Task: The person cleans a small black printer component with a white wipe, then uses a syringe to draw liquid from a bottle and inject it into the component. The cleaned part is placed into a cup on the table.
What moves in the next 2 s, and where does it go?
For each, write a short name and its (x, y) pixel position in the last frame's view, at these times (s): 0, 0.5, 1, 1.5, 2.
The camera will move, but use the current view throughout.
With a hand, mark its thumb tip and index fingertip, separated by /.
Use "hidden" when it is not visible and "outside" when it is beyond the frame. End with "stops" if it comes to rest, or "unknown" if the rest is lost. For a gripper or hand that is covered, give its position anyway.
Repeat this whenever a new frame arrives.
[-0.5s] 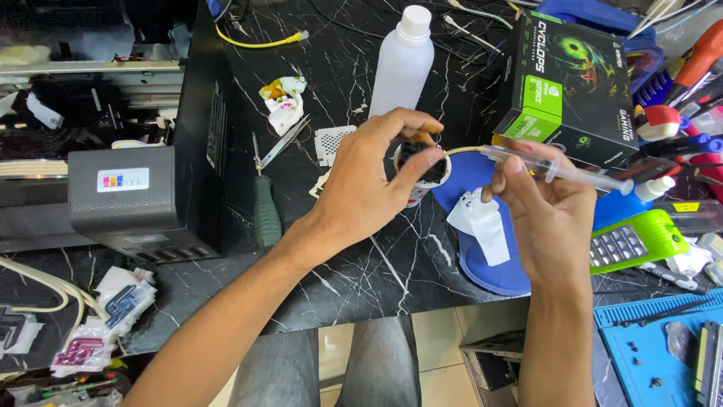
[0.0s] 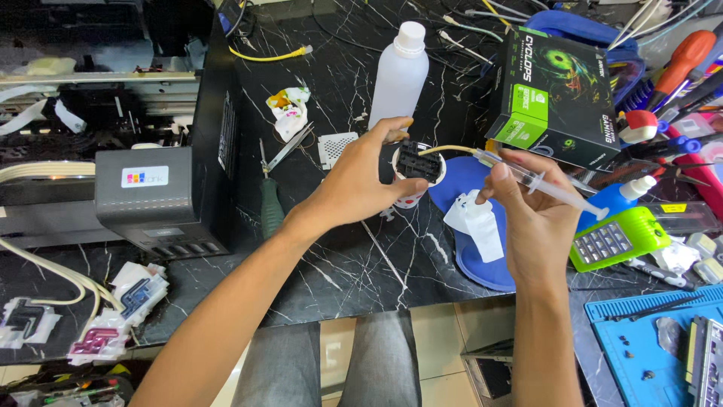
small black printer component: (419, 163) (421, 161) (420, 159) (420, 143) (431, 122)
clear syringe with yellow tube: (531, 181) (518, 192) (481, 192) (494, 168) (519, 130)
left hand: (427, 188)/(411, 119) (421, 182)/(413, 123) (421, 177)/(418, 120) (420, 152)/(418, 103) (443, 126)/(441, 84)
right hand: (499, 169)/(502, 155) (476, 180)/(485, 161) (496, 196)/(472, 151) (495, 153)/(483, 137) (522, 122)/(545, 116)

